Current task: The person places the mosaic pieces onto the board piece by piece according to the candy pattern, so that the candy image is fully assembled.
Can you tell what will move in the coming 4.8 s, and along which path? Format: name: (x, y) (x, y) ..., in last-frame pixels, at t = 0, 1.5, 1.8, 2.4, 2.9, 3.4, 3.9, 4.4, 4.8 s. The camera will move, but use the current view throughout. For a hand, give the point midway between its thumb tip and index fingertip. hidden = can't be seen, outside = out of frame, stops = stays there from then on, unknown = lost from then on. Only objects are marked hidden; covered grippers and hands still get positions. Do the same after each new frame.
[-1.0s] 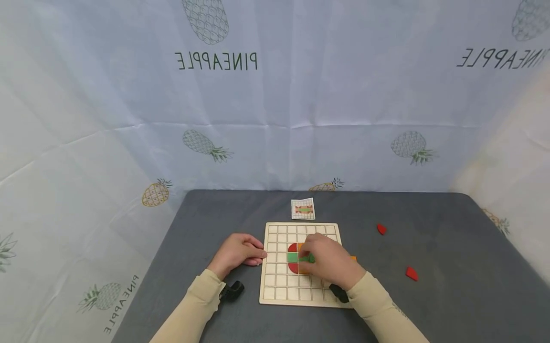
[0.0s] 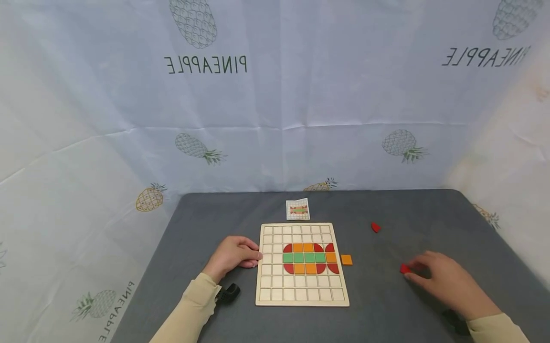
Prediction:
red quarter-circle mosaic piece: (405, 270) (281, 244) (277, 245) stops
right hand: (409, 278) (282, 251) (276, 253) (277, 254) (277, 253) (301, 250) (349, 264) (351, 267) (352, 268)

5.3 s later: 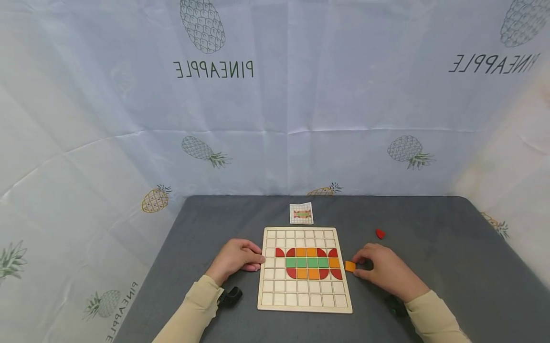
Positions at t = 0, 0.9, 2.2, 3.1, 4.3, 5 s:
orange square mosaic piece: (350, 266) (352, 266) (283, 257) (279, 262) stops
right hand: (355, 275) (356, 275) (287, 263) (282, 267) (383, 244) (378, 241)

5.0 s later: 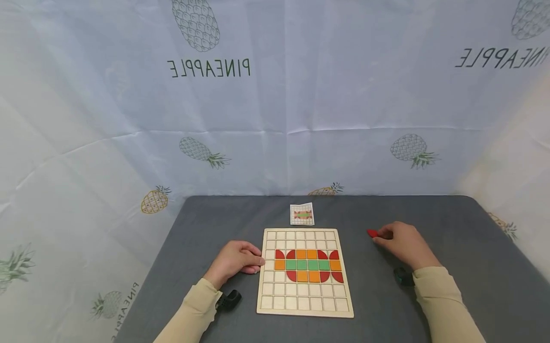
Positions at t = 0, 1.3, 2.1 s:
red quarter-circle mosaic piece: (372, 233) (334, 241) (279, 271)
right hand: (380, 243) (333, 248) (279, 278)

